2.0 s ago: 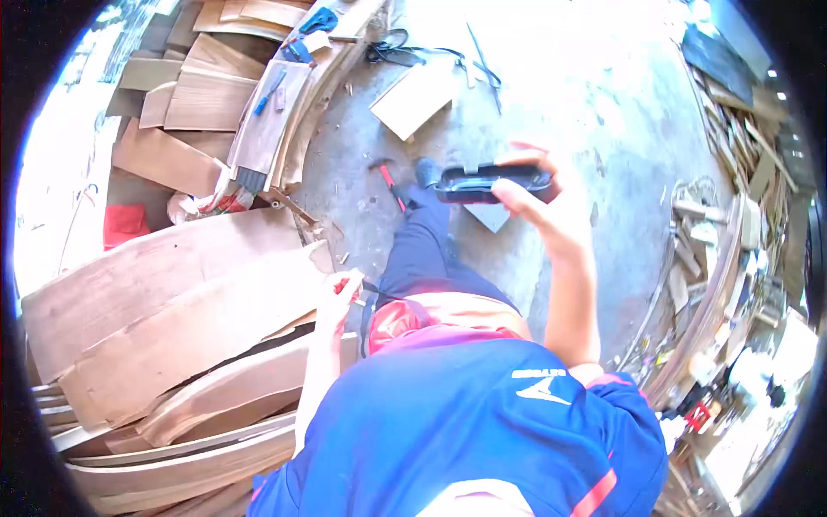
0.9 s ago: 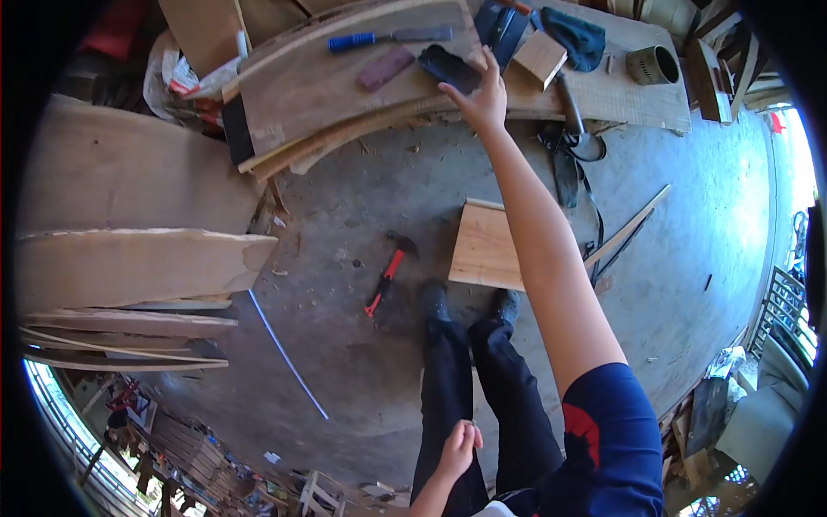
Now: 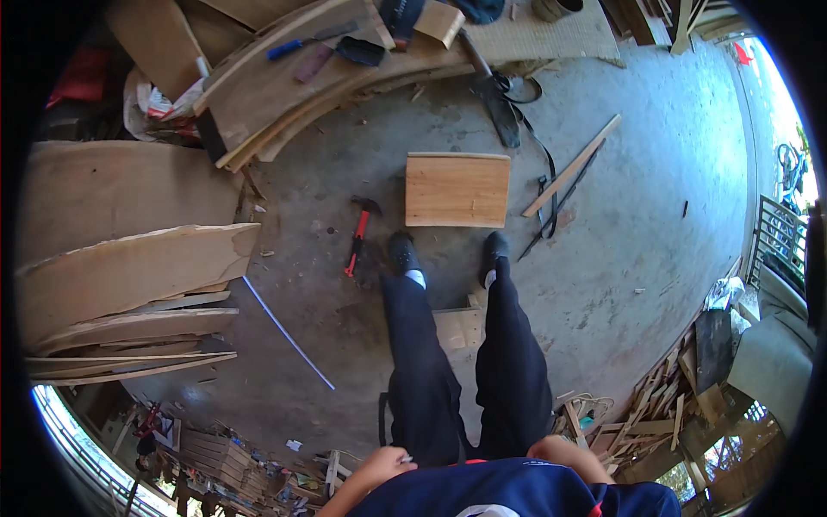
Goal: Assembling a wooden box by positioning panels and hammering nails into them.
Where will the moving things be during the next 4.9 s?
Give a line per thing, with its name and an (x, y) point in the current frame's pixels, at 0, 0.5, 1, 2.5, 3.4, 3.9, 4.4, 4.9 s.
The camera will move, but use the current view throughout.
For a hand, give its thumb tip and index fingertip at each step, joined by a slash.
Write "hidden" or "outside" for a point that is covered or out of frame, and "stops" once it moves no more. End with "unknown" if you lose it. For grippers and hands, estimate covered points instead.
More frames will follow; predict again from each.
small metal nail: hidden hidden hidden hidden (561, 333) (560, 356) (549, 337) (494, 301)
small silver strip of nails: (404, 459) (475, 347) (536, 216) (540, 254) hidden hidden hidden (489, 275)
left hand: (417, 462)/(403, 462) (488, 244)/(482, 256) (545, 234)/(544, 234) (555, 281)/(550, 269) (557, 338)/(555, 333) (559, 360)/(556, 356) (529, 345)/(525, 336) (487, 306)/(487, 298)
right hand: (527, 456)/(528, 455) (596, 241)/(594, 238) (566, 244)/(566, 232) (579, 286)/(577, 279) (567, 338)/(560, 327) (566, 359)/(564, 355) (551, 335)/(546, 335) (501, 319)/(504, 307)

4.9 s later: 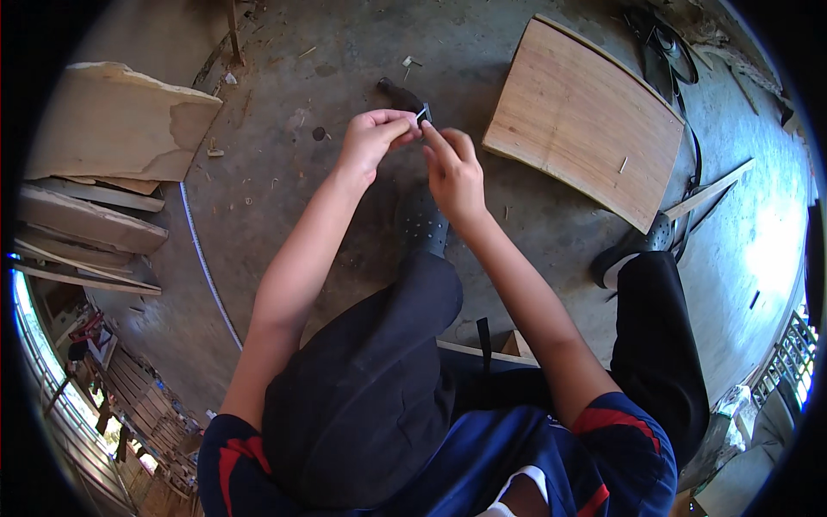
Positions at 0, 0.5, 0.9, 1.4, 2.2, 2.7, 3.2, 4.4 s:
red and black claw hammer: (399, 97) (377, 146) (380, 139) (376, 146) (366, 162) (438, 191) (445, 193) (452, 200)
small metal nail: (421, 115) (468, 172) (537, 133) (519, 142) (525, 149) hidden hidden hidden
left hand: (411, 120)/(416, 117) (388, 158)/(381, 146) (387, 147)/(373, 127) (387, 146)/(379, 123) (376, 152)/(369, 145) (432, 195)/(413, 181) (440, 197)/(426, 183) (446, 198)/(428, 184)
right hand: (431, 149)/(433, 127) (467, 166)/(471, 158) (528, 124)/(531, 114) (524, 133)/(525, 124) (515, 136)/(519, 128) (510, 140)/(513, 134) stops

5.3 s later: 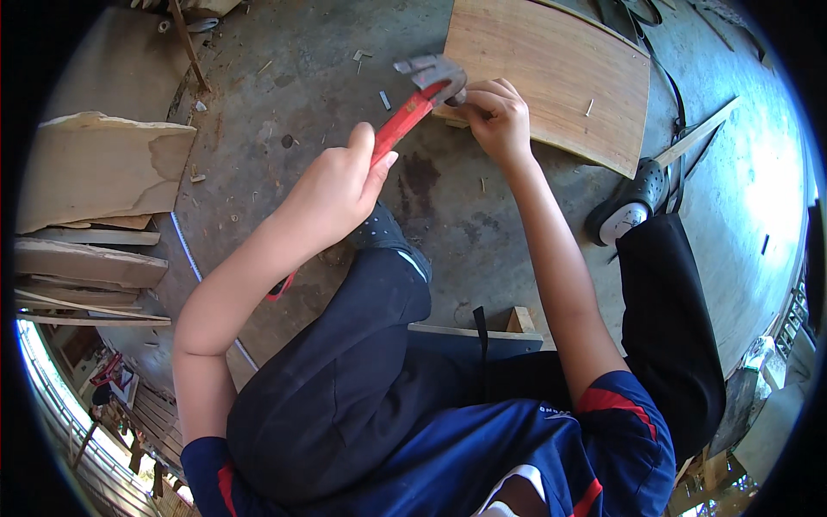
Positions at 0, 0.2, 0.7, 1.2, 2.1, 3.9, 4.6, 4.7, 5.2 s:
red and black claw hammer: (375, 153) (375, 141) (373, 152) (379, 149) (378, 130) (379, 146) (385, 156) (382, 144) (381, 151)
right hand: (463, 104)/(459, 95) (463, 106)/(459, 98) (466, 107)/(461, 100) (465, 107)/(462, 100) (499, 77)/(519, 41) (448, 106)/(455, 102) stops

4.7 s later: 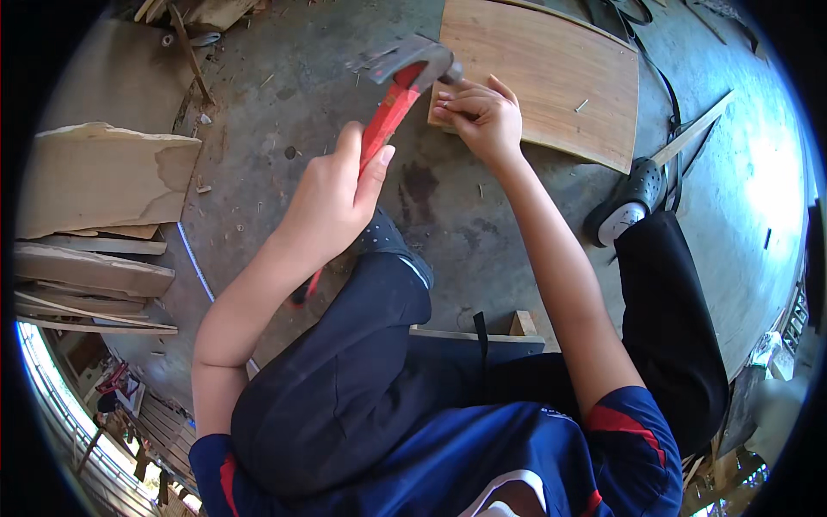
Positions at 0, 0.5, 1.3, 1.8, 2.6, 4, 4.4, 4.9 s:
partly assembled wooden box: (539, 79) (539, 79) (539, 79) (539, 78) (547, 104) stops
red and black claw hammer: (370, 147) (369, 155) (362, 149) (344, 173) (354, 155) (374, 165) (372, 168) (374, 158)
left hand: (389, 154)/(364, 153) (390, 156)/(366, 153) (375, 149)/(356, 156) (371, 164)/(356, 173) (380, 147)/(363, 149) (401, 148)/(374, 145) (398, 154)/(377, 149) (401, 147)/(376, 142)
right hand: (438, 110)/(445, 105) (438, 112)/(447, 108) (448, 110)/(455, 104) (603, 102)/(632, 131) (495, 123)/(513, 100) (449, 117)/(458, 109) stops

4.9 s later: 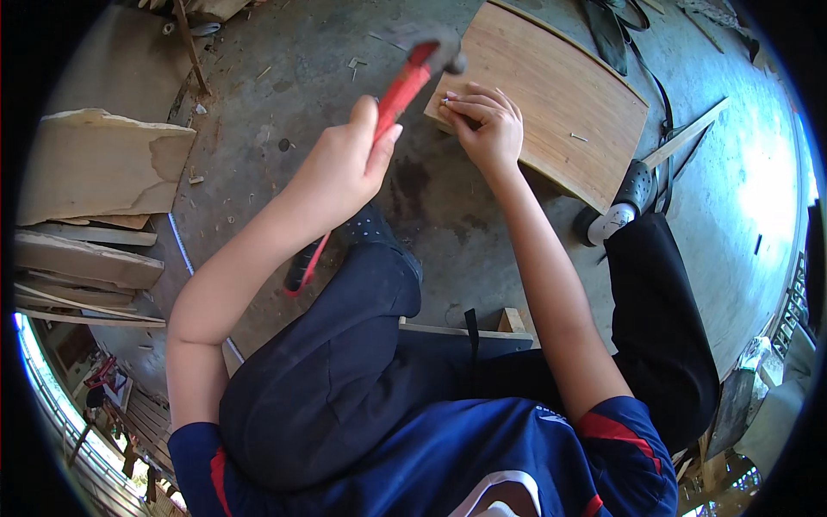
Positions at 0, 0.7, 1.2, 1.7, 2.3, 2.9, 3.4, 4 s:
partly assembled wooden box: (543, 103) (543, 103) (543, 103) (543, 103) (543, 103) (527, 97) (525, 96) (535, 104)
red and black claw hammer: (375, 136) (367, 152) (372, 137) (362, 145) (337, 156) (330, 169) stops
left hand: (398, 135)/(373, 130) (397, 145)/(373, 139) (401, 134)/(373, 133) (396, 137)/(368, 131) (348, 157)/(339, 147) (428, 114)/(425, 109) (455, 92)/(452, 107) (456, 90)/(450, 107)
right hand: (446, 109)/(453, 103) (447, 108)/(453, 103) (448, 109)/(456, 104) (450, 112)/(457, 105) (527, 60)/(545, 49) (475, 18)/(501, 31) (469, 15)/(499, 30) (482, 14)/(517, 25)

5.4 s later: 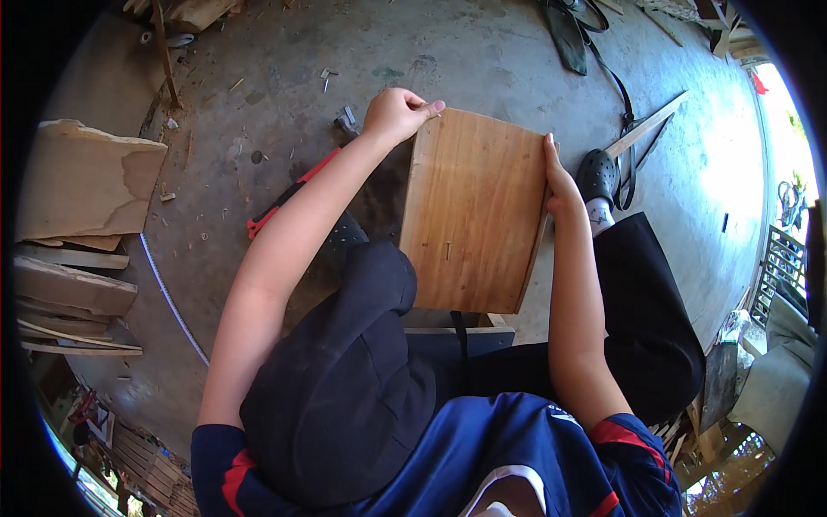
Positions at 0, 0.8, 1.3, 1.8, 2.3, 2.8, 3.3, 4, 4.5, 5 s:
red and black claw hammer: (304, 178) (304, 178) (304, 178) (304, 178) (304, 178) (304, 178) (306, 179) (301, 168) (390, 149) (381, 158)
left hand: (446, 108)/(424, 113) (427, 136)/(419, 130) (418, 141)/(421, 130) (443, 137)/(441, 117) (440, 134)/(440, 118) (444, 136)/(445, 121) (324, 177)/(304, 158) (304, 179)/(290, 164) (359, 172)/(347, 148) (356, 181)/(345, 160)
right hand: (549, 129)/(529, 149) (481, 108)/(483, 121) (484, 106)/(491, 121) (532, 130)/(522, 140) (533, 134)/(525, 143) (538, 131)/(528, 142) (481, 105)/(486, 107) (471, 107)/(473, 118) (467, 105)/(469, 120) (464, 108)/(466, 123)

